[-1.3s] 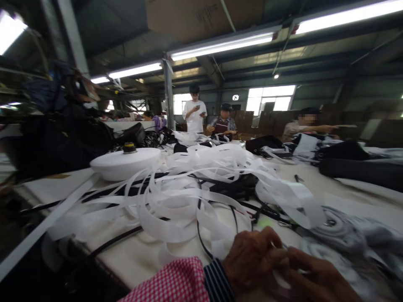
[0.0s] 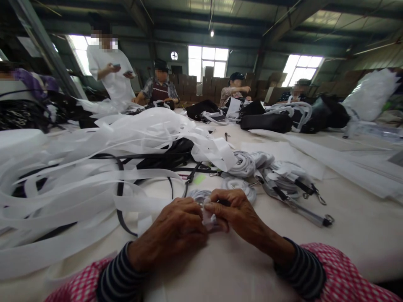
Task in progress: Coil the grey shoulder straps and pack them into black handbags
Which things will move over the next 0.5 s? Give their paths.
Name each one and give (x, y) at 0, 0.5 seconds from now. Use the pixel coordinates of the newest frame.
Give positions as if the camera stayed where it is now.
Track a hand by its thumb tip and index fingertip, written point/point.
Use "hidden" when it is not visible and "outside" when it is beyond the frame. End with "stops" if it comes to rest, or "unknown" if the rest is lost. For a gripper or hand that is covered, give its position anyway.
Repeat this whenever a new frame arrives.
left hand: (209, 235)/(213, 237) (195, 211)/(194, 213)
right hand: (204, 206)/(207, 215) (205, 231)/(209, 226)

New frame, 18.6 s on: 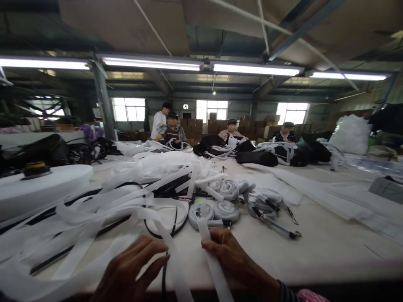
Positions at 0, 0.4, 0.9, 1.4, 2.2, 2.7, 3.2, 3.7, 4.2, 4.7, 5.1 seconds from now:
coiled grey shoulder strap: (201, 215) (201, 215) (196, 218) (215, 247) (222, 243) (220, 241) (213, 237) (213, 238) (208, 243) (210, 243) (214, 243)
short white foam strip: (213, 260) (218, 269) (192, 245) (198, 216) (223, 223) (221, 232) (222, 230) (223, 228) (247, 258) (249, 260) (252, 256)
left hand: (165, 263)/(164, 260) (213, 238)/(209, 241) (186, 218)/(186, 220) (191, 199)/(187, 198) (218, 270)/(217, 256) (207, 253)/(224, 249) (206, 243)/(211, 245) (210, 227)/(210, 226) (209, 228)/(209, 227) (210, 230)/(209, 228) (211, 235)/(215, 238)
right hand: (203, 242)/(208, 249) (212, 248)/(214, 261) (206, 234)/(206, 230) (235, 229)/(227, 220) (234, 229)/(220, 219) (230, 233)/(228, 235) (217, 237)/(222, 240) (228, 233)/(228, 233) (219, 243)/(221, 242) (224, 242)/(225, 244) (225, 243)/(229, 244)

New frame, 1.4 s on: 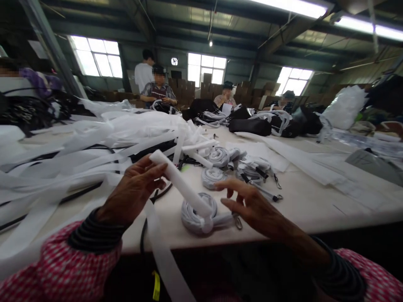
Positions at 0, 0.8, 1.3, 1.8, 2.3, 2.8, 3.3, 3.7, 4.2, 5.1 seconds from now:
coiled grey shoulder strap: (198, 214) (207, 208) (205, 207) (198, 204) (198, 204) (192, 208) (195, 208) (198, 208) (204, 205) (202, 208)
short white foam strip: (180, 184) (210, 190) (207, 198) (208, 196) (210, 194) (232, 222) (233, 224) (236, 220) (236, 212) (240, 214)
left hand: (172, 166)/(167, 164) (201, 231)/(201, 219) (191, 218)/(209, 213) (189, 210)/(195, 211) (196, 193)/(196, 193) (195, 194)/(195, 193) (196, 196)/(195, 193) (196, 201)/(200, 203) (201, 206)/(203, 205) (198, 204)/(201, 209)
right hand: (223, 197)/(214, 187) (221, 196)/(207, 186) (216, 199)/(214, 200) (202, 203)/(207, 205) (214, 199)/(214, 199) (205, 207)/(206, 207) (209, 207)/(210, 209) (210, 207)/(215, 209) (205, 192)/(210, 194) (207, 196)/(207, 201)

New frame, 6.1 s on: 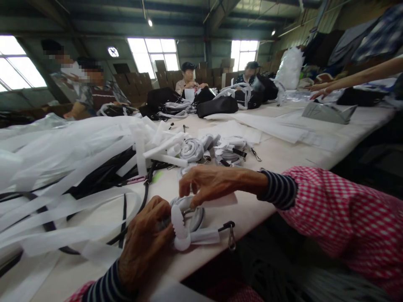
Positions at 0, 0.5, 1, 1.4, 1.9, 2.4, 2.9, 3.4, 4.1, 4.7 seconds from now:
coiled grey shoulder strap: (187, 216) (190, 220) (190, 220) (185, 225) (183, 228) (181, 227) (183, 226) (188, 229) (187, 225) (182, 216)
short white foam strip: (218, 200) (218, 212) (214, 210) (211, 208) (207, 218) (184, 227) (172, 212) (176, 231) (176, 232) (174, 228)
left hand: (178, 215)/(172, 226) (172, 216)/(180, 218) (173, 209)/(179, 217) (184, 212)/(181, 208) (187, 209)/(189, 210) (180, 210)/(191, 213) (182, 209)/(187, 211) (183, 209)/(193, 216) (181, 208)/(188, 217) (168, 229)/(169, 238)
right hand: (191, 208)/(182, 202) (196, 204)/(192, 209) (203, 201)/(192, 208) (199, 206)/(195, 207) (195, 206)/(194, 208) (195, 217)/(188, 209) (187, 209)/(194, 204) (196, 211)/(197, 218) (198, 217)/(201, 227) (191, 225)/(199, 221)

